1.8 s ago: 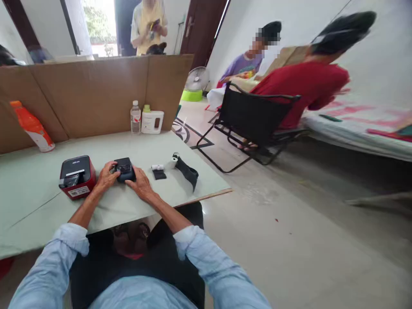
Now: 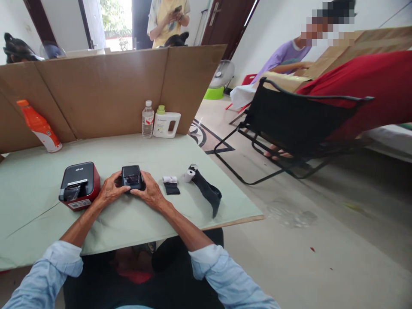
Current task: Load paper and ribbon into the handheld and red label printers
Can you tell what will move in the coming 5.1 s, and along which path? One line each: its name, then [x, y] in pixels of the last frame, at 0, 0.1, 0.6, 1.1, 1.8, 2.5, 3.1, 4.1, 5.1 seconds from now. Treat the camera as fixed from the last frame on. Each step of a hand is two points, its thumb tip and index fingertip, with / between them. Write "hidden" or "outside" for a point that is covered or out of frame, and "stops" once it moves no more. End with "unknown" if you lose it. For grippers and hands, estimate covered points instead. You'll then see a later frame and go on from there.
left hand: [129, 188]/[126, 171] [129, 187]/[125, 174] [130, 187]/[127, 176] [130, 186]/[127, 176] [130, 186]/[127, 175] [125, 180]/[126, 169] stops

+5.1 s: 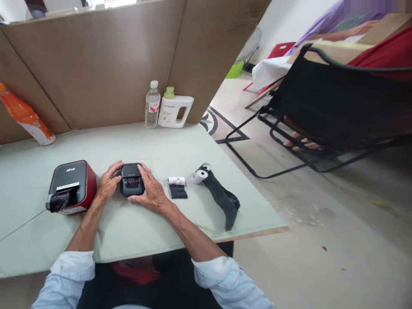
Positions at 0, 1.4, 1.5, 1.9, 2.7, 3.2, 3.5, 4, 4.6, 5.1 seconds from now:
short black ribbon roll: hidden hidden hidden hidden [129, 173] [132, 177] [132, 180] [132, 174] [139, 189] [165, 213]
left hand: [120, 178]/[124, 164] [124, 170]/[127, 161] [124, 170]/[127, 161] [124, 170]/[129, 163] [123, 176]/[129, 162] [123, 172]/[128, 161] [123, 172]/[128, 161] [123, 168]/[127, 158] stops
right hand: [129, 199]/[137, 164] [142, 179]/[136, 168] [144, 177]/[135, 168] [139, 175]/[132, 170] [137, 171]/[131, 172] [140, 178]/[133, 178] [138, 179]/[132, 177] [138, 172]/[134, 172] [151, 185]/[147, 186] [169, 200]/[170, 201]

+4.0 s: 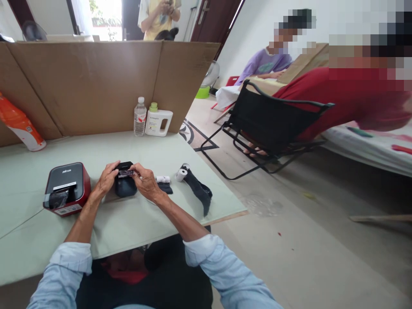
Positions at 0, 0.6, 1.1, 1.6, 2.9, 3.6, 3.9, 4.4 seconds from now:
small white paper roll with black end: [164, 183] [164, 183] [164, 183] [164, 180] [152, 177] [148, 183] [148, 178] [128, 178]
short black ribbon roll: [126, 174] [134, 184] [158, 206] [154, 206] stops
right hand: [131, 172]/[128, 172] [145, 180]/[141, 182] [159, 194]/[160, 196] [167, 183]/[164, 177] [155, 180]/[148, 175] [153, 183]/[145, 181] [154, 179]/[146, 178] [136, 175]/[128, 176]

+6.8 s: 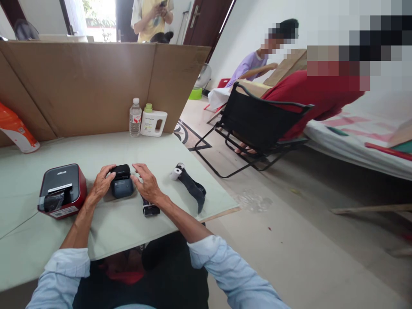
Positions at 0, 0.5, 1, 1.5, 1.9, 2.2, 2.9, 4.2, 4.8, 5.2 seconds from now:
dark blue handheld label printer: [122, 182] [122, 182] [121, 182] [121, 182] [121, 182] [120, 182] [121, 180] [139, 164] stops
short black ribbon roll: [151, 209] [151, 209] [151, 209] [151, 209] [151, 209] [151, 209] [151, 209] [153, 200] [169, 187] [171, 188]
left hand: [114, 173]/[117, 166] [115, 175]/[117, 168] [116, 176]/[117, 168] [117, 175]/[117, 167] [117, 176]/[117, 167] [116, 176]/[113, 165] [120, 195]/[116, 164] [147, 211]/[151, 204] [161, 192]/[165, 181] [164, 195]/[166, 183]
right hand: [132, 176]/[129, 166] [130, 176]/[124, 169] [132, 178]/[124, 170] [131, 181]/[124, 170] [129, 182]/[124, 173] [129, 184]/[124, 172] [124, 195]/[127, 177] [147, 194]/[145, 189] [175, 181]/[173, 182] [179, 186]/[177, 185]

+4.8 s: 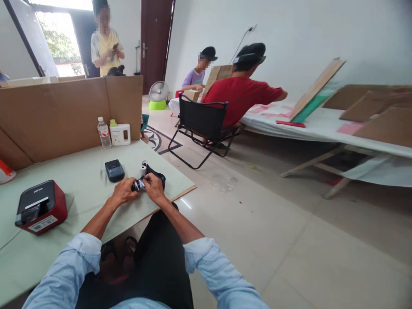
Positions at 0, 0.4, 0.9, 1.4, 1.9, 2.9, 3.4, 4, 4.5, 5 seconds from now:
red and black label printer: [41, 207] [41, 207] [41, 207] [41, 207] [40, 214] [81, 199] stops
wide black ribbon roll: [30, 215] [30, 215] [30, 215] [30, 215] [33, 221] [78, 204] [80, 202] stops
left hand: [134, 192]/[137, 182] [137, 194]/[138, 183] [133, 184]/[142, 177] [114, 192]/[117, 174] [42, 230]/[35, 218] [74, 216]/[71, 203] [75, 215]/[71, 203] [74, 214]/[70, 205] [74, 214]/[71, 206] [65, 202]/[69, 194]
right hand: [143, 180]/[143, 181] [145, 182]/[145, 183] [146, 189]/[145, 189] [130, 199]/[133, 186] unknown

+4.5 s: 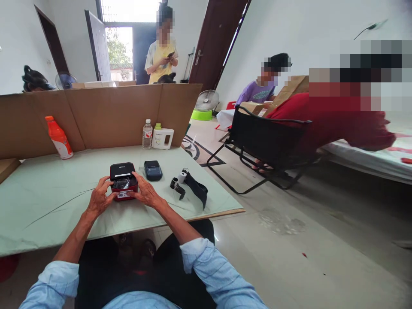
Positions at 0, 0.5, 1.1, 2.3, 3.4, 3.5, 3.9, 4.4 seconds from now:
red and black label printer: [123, 181] [123, 180] [122, 178] [129, 172] [130, 157] stops
wide black ribbon roll: [122, 185] [122, 185] [122, 182] [156, 133] [205, 162] [201, 169] [196, 177] [199, 185]
left hand: [116, 192]/[115, 185] [112, 180]/[115, 175] [113, 174]/[115, 168] [140, 154]/[137, 146] [192, 154]/[193, 155] [193, 160]/[191, 161] [184, 172]/[190, 167] [182, 175]/[197, 169]
right hand: [127, 194]/[130, 172] [126, 194]/[134, 167] [124, 190]/[121, 181] [154, 127]/[161, 131] [218, 170]/[219, 172] [214, 175]/[215, 178] [209, 184]/[206, 186] [214, 197]/[211, 200]

